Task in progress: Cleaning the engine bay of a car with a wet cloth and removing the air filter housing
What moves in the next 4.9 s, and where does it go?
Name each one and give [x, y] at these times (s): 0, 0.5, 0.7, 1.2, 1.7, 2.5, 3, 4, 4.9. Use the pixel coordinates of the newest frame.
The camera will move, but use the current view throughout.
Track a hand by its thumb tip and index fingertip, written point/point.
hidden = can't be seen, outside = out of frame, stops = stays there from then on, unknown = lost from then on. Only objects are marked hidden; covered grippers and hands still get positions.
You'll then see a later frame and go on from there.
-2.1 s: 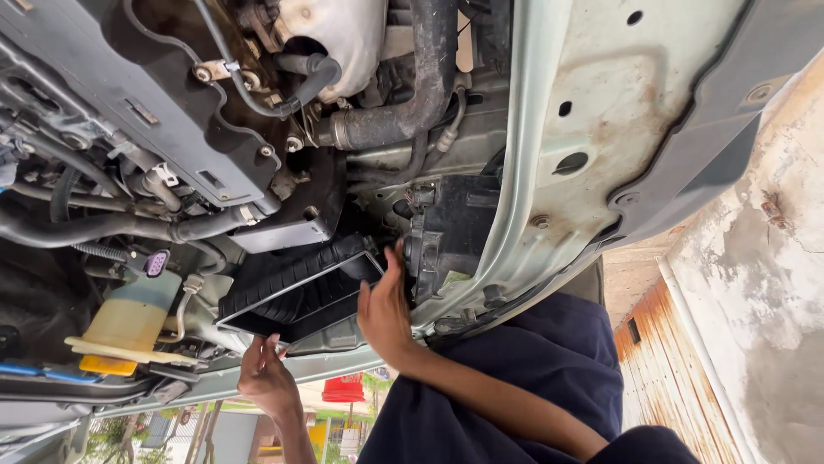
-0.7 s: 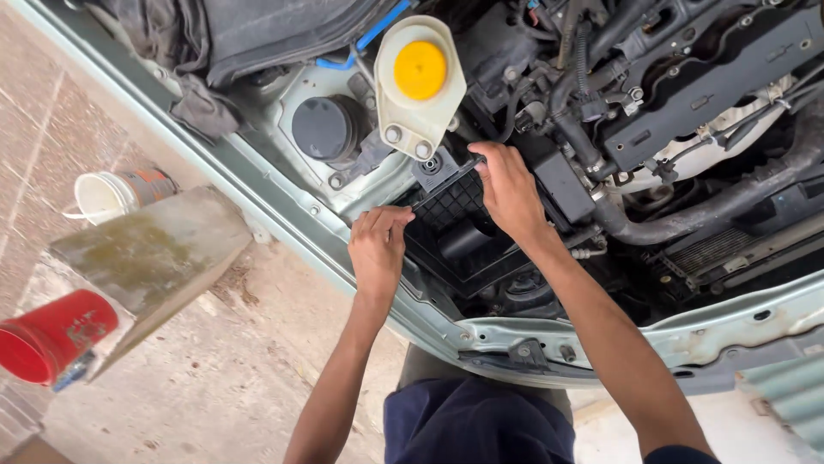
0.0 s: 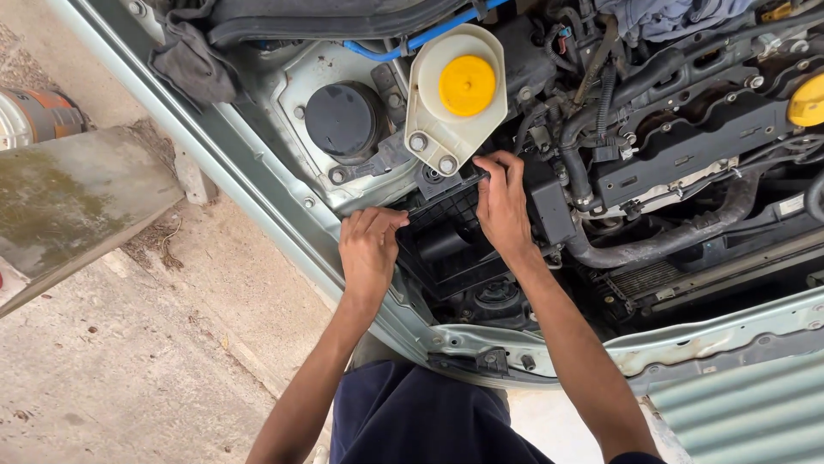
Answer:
black plastic air filter housing: [453, 237] [449, 243] [451, 245] [449, 235] [461, 244] [436, 234] stops
left hand: [392, 215]/[403, 218] [404, 217]/[397, 222] [405, 216]/[396, 221] [405, 217]/[393, 220] [410, 246]/[408, 232] [421, 325]/[416, 284] [413, 313]/[409, 275] [412, 326]/[413, 298] [408, 325]/[412, 299]
right hand: [487, 175]/[475, 159] [485, 187]/[481, 164] [487, 189]/[489, 170] [502, 229]/[512, 223] [512, 271]/[529, 249] [463, 271]/[480, 263] [462, 274]/[478, 261] outside outside

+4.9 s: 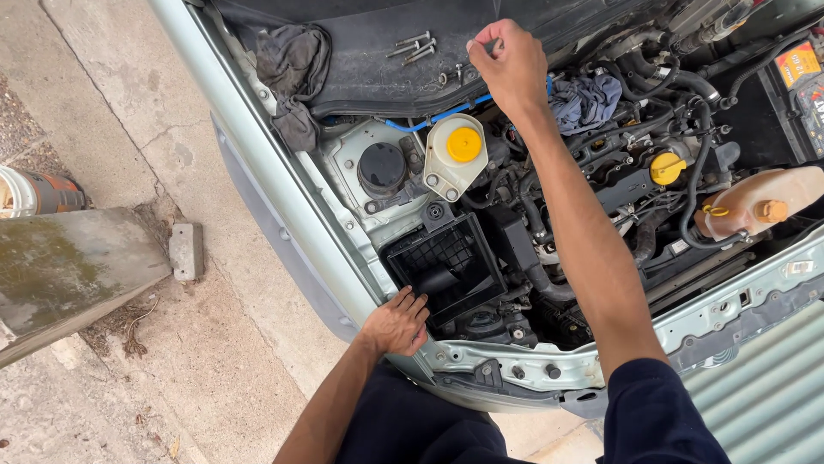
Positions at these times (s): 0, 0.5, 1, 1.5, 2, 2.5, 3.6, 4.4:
small metal nut: [493, 49] [435, 214] stops
right hand: [468, 57]/[476, 61] [434, 219]/[439, 218] [437, 219]/[440, 216] [442, 222]/[447, 208] [438, 219]/[435, 211] [436, 217]/[434, 208] [427, 218]/[439, 210] [429, 216]/[434, 206]

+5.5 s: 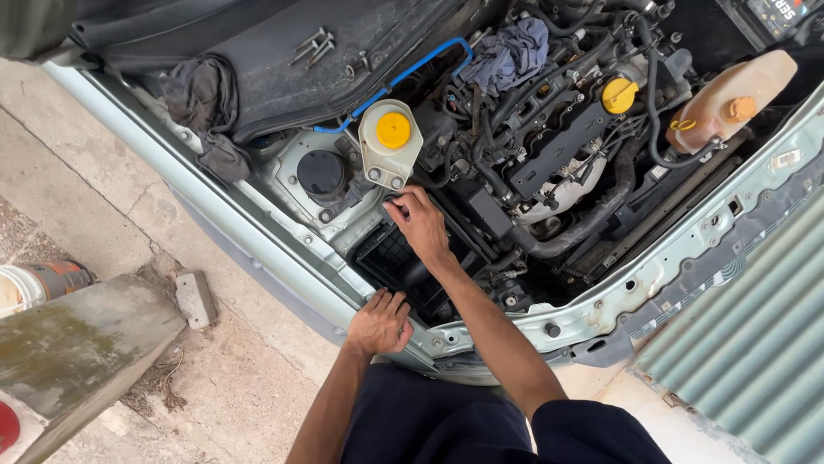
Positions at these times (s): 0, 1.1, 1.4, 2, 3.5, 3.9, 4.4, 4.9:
black plastic air filter housing: [409, 260] [409, 260] [409, 260] [409, 260] [428, 251] [431, 249] [432, 242] [431, 242]
small metal nut: [389, 200] [392, 205] [390, 204] [390, 201] [378, 206] [379, 209] [373, 209] [381, 202]
left hand: [408, 318]/[403, 310] [407, 321]/[403, 312] [406, 320]/[402, 312] [406, 321]/[403, 312] [380, 239]/[375, 231] [387, 235]/[383, 231] [387, 235]/[379, 226] [385, 237]/[378, 225]
right hand: [386, 205]/[395, 202] [386, 211]/[397, 204] [387, 207]/[397, 203] [389, 204]/[400, 208] [380, 204]/[383, 198] [380, 207]/[383, 200] [375, 206]/[377, 199] [383, 200]/[383, 194]

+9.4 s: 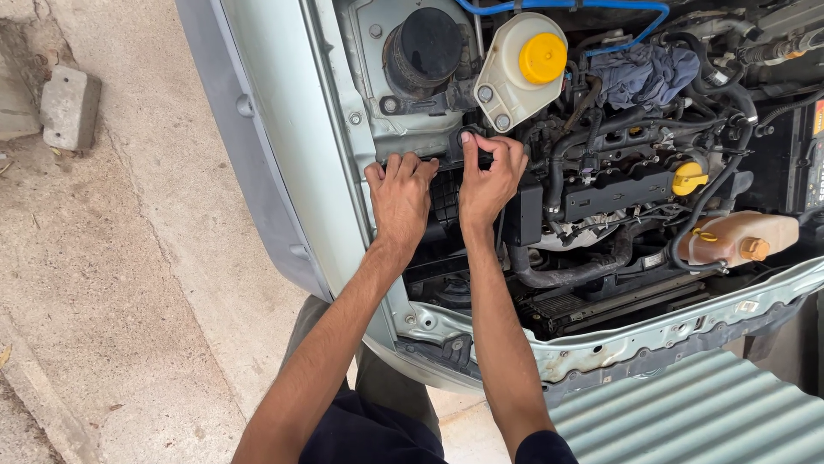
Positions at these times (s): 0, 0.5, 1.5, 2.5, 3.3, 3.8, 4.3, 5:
black plastic air filter housing: [447, 215] [448, 215] [461, 231] [471, 243] [471, 243] [471, 243] [471, 243] hidden
left hand: [432, 172]/[434, 167] [433, 173]/[435, 167] [430, 177]/[433, 173] [476, 156]/[483, 159] [502, 358]/[492, 334] [498, 375]/[489, 350] outside/[126, 451] outside
right hand: [467, 134]/[474, 144] [469, 131]/[475, 146] [482, 141]/[485, 159] [499, 455]/[499, 449] outside unknown

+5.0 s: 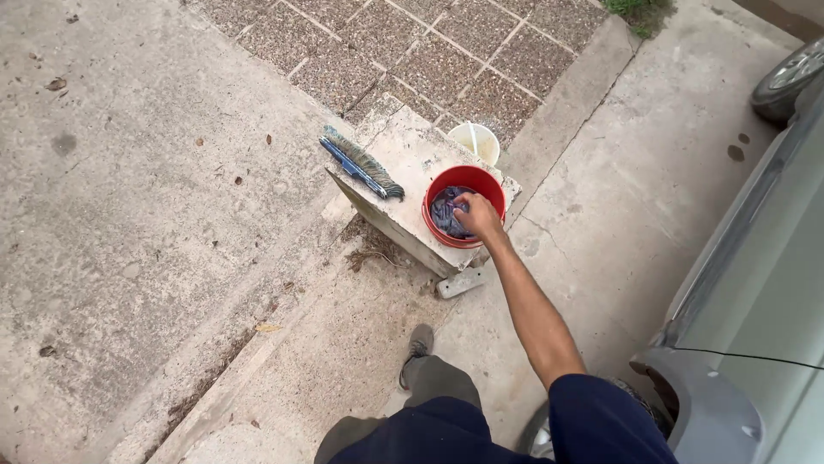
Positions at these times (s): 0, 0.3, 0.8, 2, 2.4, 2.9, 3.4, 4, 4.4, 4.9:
wet blue-gray cloth: [449, 213] [465, 225] [449, 205] [471, 200] [466, 200] [463, 216] [455, 206] [457, 206] [448, 221] [463, 223]
left hand: [318, 428]/[315, 424] [316, 411]/[310, 408] [387, 192]/[391, 174] [460, 211]/[465, 181] [451, 214]/[458, 202] [460, 226]/[468, 205] [451, 214]/[455, 210] [450, 211]/[453, 204] [449, 228]/[446, 222] [435, 200]/[466, 188]
right hand: [456, 215]/[455, 208] [445, 242]/[449, 232] [453, 213]/[463, 196] [481, 187]/[477, 173] [457, 210]/[459, 210] [458, 228]/[448, 219] [462, 219]/[462, 203] [459, 214]/[458, 214] [461, 216]/[459, 202] [447, 222]/[446, 218]

